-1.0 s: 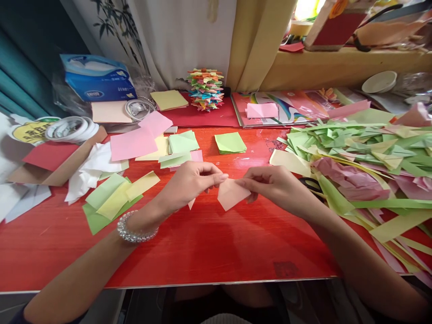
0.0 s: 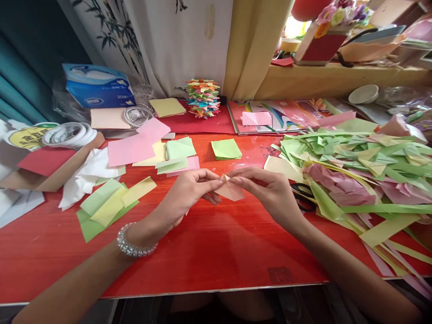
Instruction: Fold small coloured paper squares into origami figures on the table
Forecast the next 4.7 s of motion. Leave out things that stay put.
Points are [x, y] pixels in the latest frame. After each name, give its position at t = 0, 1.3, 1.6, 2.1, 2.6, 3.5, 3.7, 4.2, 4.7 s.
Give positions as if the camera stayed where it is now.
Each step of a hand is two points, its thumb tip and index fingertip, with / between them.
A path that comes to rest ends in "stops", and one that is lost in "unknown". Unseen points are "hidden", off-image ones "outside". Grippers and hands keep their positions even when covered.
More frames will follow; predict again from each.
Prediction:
small peach origami paper: [230, 190] [229, 201] [220, 200] [222, 204] [217, 204] [225, 184] [224, 187] [223, 189] [221, 190]
left hand: [227, 181]/[225, 186] [226, 188]/[225, 195] [217, 187]/[216, 195] [217, 189]/[218, 199] [218, 187]/[214, 200] [219, 183]/[217, 184] [219, 181]/[219, 177] [215, 181]/[223, 181] [220, 181]/[222, 178]
right hand: [236, 181]/[230, 183] [226, 192]/[231, 201] [216, 192]/[221, 199] [217, 197]/[225, 204] [218, 198]/[226, 208] [229, 180]/[226, 185] [229, 181]/[224, 180] [231, 178]/[227, 180] [226, 183]/[224, 190]

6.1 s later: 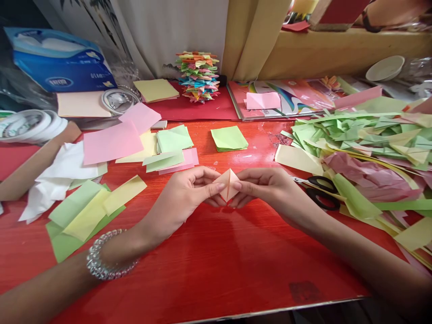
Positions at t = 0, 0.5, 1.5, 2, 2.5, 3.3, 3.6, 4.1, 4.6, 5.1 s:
small peach origami paper: [228, 185] [228, 184] [224, 186] [222, 200] [225, 199] [222, 204] [225, 190] [224, 187] [228, 194] [229, 197]
left hand: [230, 180]/[232, 186] [226, 182]/[226, 180] [221, 180]/[217, 166] [228, 187]/[227, 186] [226, 190]/[225, 199] [229, 192]/[223, 208] [226, 191]/[225, 191] [224, 187]/[229, 187] [228, 194]/[229, 193] [223, 198]/[232, 192]
right hand: [235, 185]/[223, 188] [236, 182]/[231, 179] [234, 193]/[230, 202] [221, 215]/[225, 228] [227, 202]/[226, 208] [232, 192]/[234, 201] [235, 182]/[235, 191] [234, 189]/[226, 186] [229, 197]/[221, 180] [232, 189]/[232, 195]

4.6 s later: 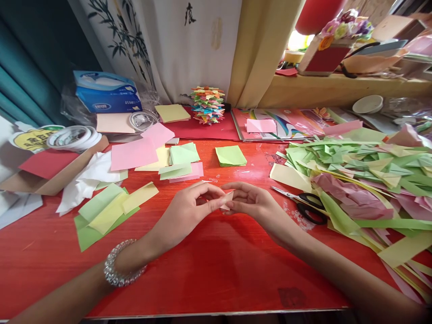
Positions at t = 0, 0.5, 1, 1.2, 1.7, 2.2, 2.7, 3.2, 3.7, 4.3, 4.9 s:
left hand: [227, 199]/[228, 200] [223, 203]/[231, 199] [225, 199]/[233, 195] [221, 196]/[223, 189] [228, 201]/[230, 192] [221, 199]/[226, 194] [223, 201]/[232, 190] [222, 200]/[229, 190] [222, 200]/[228, 195] [221, 200]/[228, 201] [226, 197]/[225, 207]
right hand: [228, 202]/[222, 189] [231, 196]/[230, 201] [233, 195]/[230, 191] [230, 197]/[225, 191] [230, 200]/[227, 201] [231, 197]/[225, 201] [236, 194]/[230, 187] [237, 194]/[235, 186] [237, 195]/[234, 196] [232, 198]/[225, 201] [230, 199]/[225, 199]

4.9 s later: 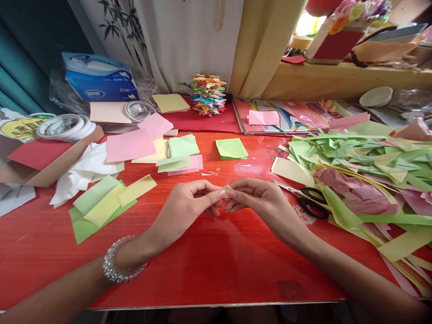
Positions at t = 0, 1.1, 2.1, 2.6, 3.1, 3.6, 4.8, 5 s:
small peach origami paper: [225, 193] [224, 195] [224, 200] [223, 202] [219, 202] [226, 187] stops
left hand: [226, 190]/[225, 200] [225, 194]/[224, 204] [228, 194]/[226, 205] [226, 193]/[225, 204] [222, 192]/[214, 209] [222, 201]/[235, 185] [221, 187]/[224, 190] [218, 185]/[221, 190]
right hand: [231, 192]/[225, 192] [228, 193]/[225, 202] [225, 200]/[228, 211] [224, 201]/[222, 217] [220, 210]/[210, 215] [226, 199]/[216, 206] [228, 198]/[224, 203] [228, 198]/[225, 205]

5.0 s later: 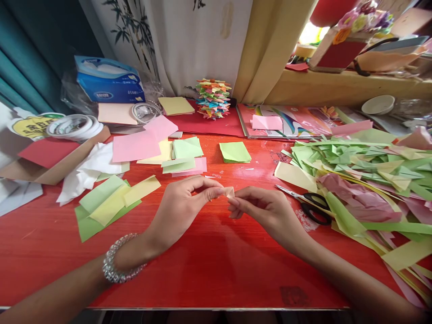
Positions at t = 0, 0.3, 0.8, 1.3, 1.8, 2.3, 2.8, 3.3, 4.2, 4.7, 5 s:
small peach origami paper: [229, 193] [230, 191] [229, 194] [229, 203] [230, 206] [231, 199] [234, 193] [227, 190] [223, 187] stops
large pink paper sheet: [136, 147] [136, 147] [136, 147] [136, 147] [136, 147] [136, 147] [136, 147] [136, 147] [136, 147] [137, 144] [165, 150]
left hand: [224, 188]/[227, 193] [223, 186]/[224, 193] [226, 188]/[228, 198] [230, 199]/[228, 206] [231, 200]/[225, 210] [229, 195]/[224, 206] [218, 182]/[220, 190] [203, 164]/[208, 173] [190, 173]/[190, 156] [144, 149]/[135, 140] unknown
right hand: [234, 201]/[230, 208] [234, 200]/[232, 208] [233, 202]/[231, 210] [230, 208]/[230, 220] [231, 210]/[233, 221] [234, 205]/[237, 214] [236, 195]/[244, 205] [238, 191]/[238, 198] [270, 174]/[263, 161] unknown

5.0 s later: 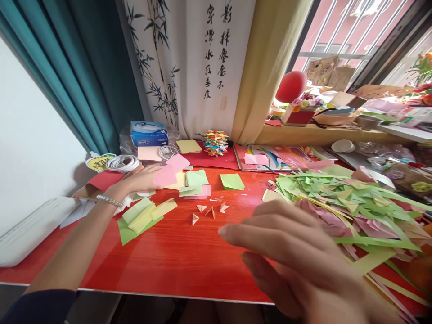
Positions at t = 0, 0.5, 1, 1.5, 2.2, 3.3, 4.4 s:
large pink paper sheet: [183, 179] [226, 189] [225, 194] [228, 210] [229, 214] [217, 219] [228, 212]
right hand: [247, 263]/[207, 264] [238, 189]/[227, 185] [245, 190]/[236, 181] [237, 200]/[232, 197] [240, 200]/[230, 195] [226, 215]/[226, 225] [238, 200]/[231, 198]

